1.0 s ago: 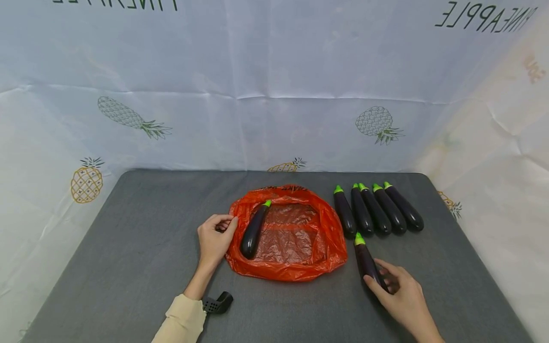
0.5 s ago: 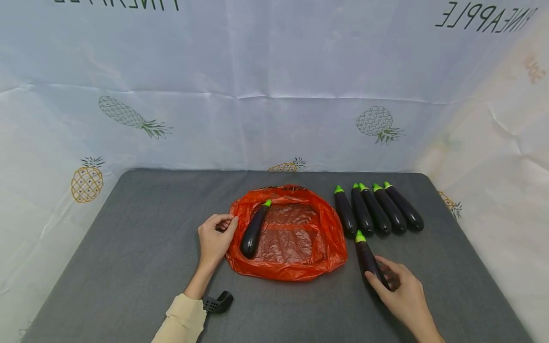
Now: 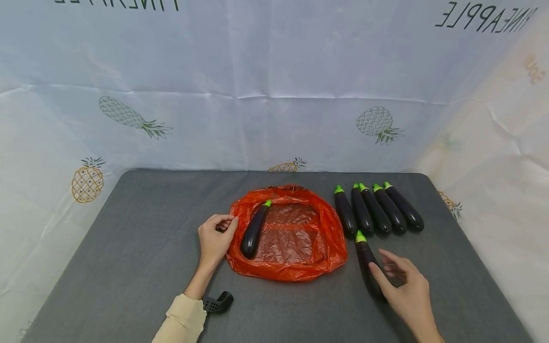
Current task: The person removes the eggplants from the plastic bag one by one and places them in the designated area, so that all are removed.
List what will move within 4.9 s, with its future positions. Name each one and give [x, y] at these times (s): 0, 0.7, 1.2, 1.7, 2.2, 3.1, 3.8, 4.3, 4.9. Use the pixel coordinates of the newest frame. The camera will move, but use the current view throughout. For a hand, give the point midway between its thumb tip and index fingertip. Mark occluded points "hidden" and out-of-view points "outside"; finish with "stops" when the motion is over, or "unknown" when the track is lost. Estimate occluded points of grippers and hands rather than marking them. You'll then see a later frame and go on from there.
right hand: [376, 260] [353, 249] [329, 238] [296, 233] [267, 235] [255, 229] [257, 232] [260, 234] [261, 233]

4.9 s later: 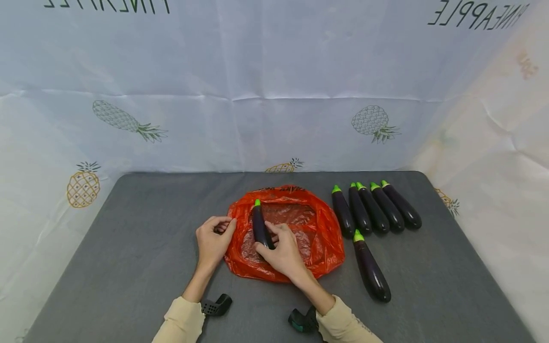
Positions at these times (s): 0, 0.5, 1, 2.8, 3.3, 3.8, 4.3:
dark purple eggplant: [262, 231] [265, 231] [275, 233] [320, 239] [341, 239] [366, 246] [385, 255]
right hand: [259, 235] [264, 237] [274, 240] [322, 247] [347, 249] [372, 253] [391, 262]

